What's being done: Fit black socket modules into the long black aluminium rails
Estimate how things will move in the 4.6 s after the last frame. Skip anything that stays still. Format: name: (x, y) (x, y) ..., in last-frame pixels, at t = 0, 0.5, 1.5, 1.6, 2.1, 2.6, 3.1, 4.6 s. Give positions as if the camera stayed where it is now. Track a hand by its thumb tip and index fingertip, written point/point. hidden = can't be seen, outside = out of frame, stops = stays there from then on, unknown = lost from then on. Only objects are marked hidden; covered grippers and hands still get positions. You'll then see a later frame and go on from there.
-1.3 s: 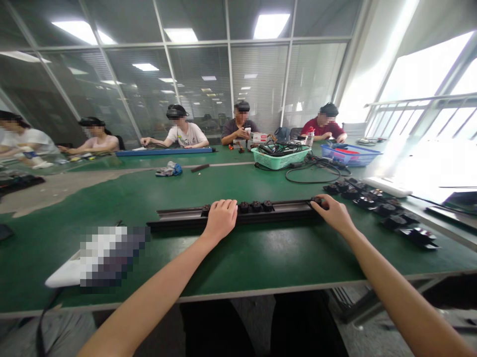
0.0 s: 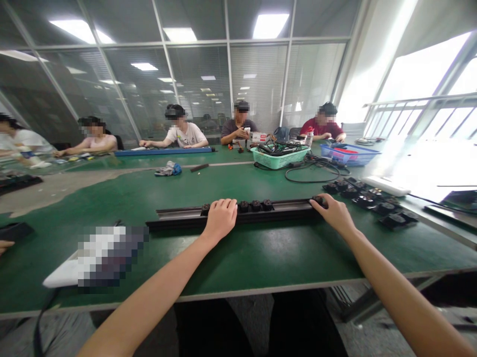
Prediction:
black socket module: (319, 201) (321, 202) (325, 202) (325, 201) (327, 201) (328, 201) (331, 202) (336, 209)
right hand: (312, 202)/(315, 198) (312, 201)/(317, 199) (316, 201)/(325, 200) (317, 201)/(326, 200) (317, 201)/(323, 199) (318, 201)/(324, 199) (322, 200)/(328, 200) (334, 201)/(336, 197)

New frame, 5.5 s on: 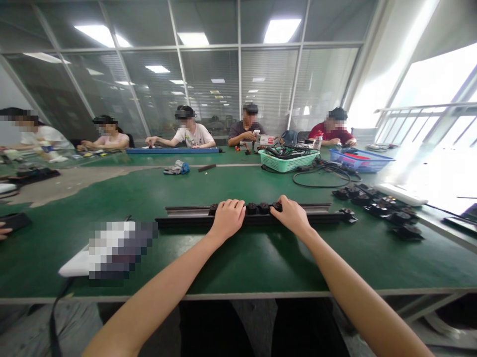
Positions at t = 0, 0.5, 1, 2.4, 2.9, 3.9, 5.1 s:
black socket module: (276, 207) (277, 208) (277, 207) (281, 207) (283, 206) (287, 207) (290, 207)
right hand: (273, 207)/(279, 205) (272, 208)/(279, 207) (273, 207)/(279, 206) (277, 207)/(282, 206) (280, 207)/(285, 206) (282, 207)/(287, 206) (285, 206)/(288, 205)

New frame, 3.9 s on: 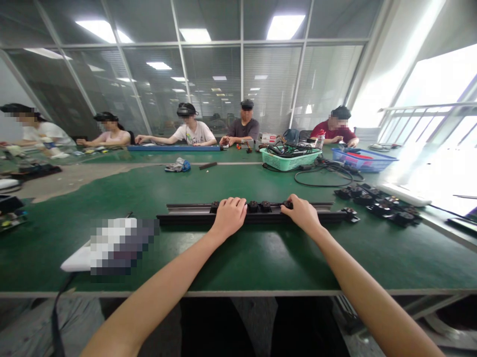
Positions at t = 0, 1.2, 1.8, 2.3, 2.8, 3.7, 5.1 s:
black socket module: (288, 205) (291, 205) (293, 205) (296, 204) (299, 204) (300, 204) (307, 204)
right hand: (283, 205)/(288, 204) (286, 204)/(289, 204) (287, 204)/(291, 203) (291, 203)/(294, 203) (293, 204)/(297, 203) (294, 204)/(299, 205) (301, 203)/(305, 204)

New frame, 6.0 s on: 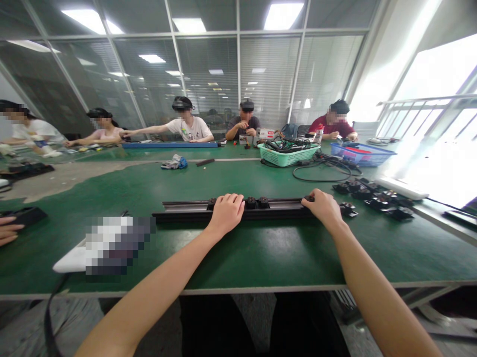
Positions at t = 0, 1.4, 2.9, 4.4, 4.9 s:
black socket module: (309, 199) (316, 199) (323, 199) (344, 198) (353, 199)
right hand: (304, 200)/(309, 200) (311, 199)/(317, 200) (316, 199)/(322, 198) (336, 198)/(342, 197) (347, 198)/(354, 196)

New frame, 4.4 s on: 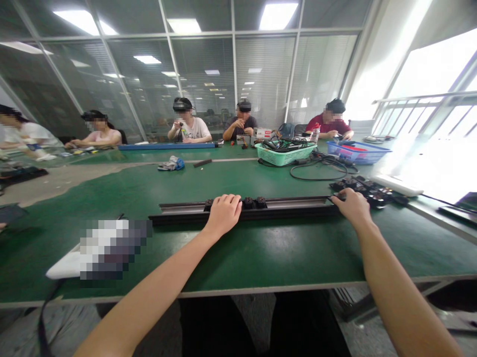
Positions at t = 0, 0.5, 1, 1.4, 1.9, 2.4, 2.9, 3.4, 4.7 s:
right hand: (333, 197)/(339, 195) (344, 196)/(351, 194) (344, 202)/(338, 191) (284, 188)/(284, 190) (256, 199)/(260, 201) (259, 202)/(262, 201) (261, 202)/(264, 201) (261, 203)/(266, 201) (265, 201)/(271, 202)

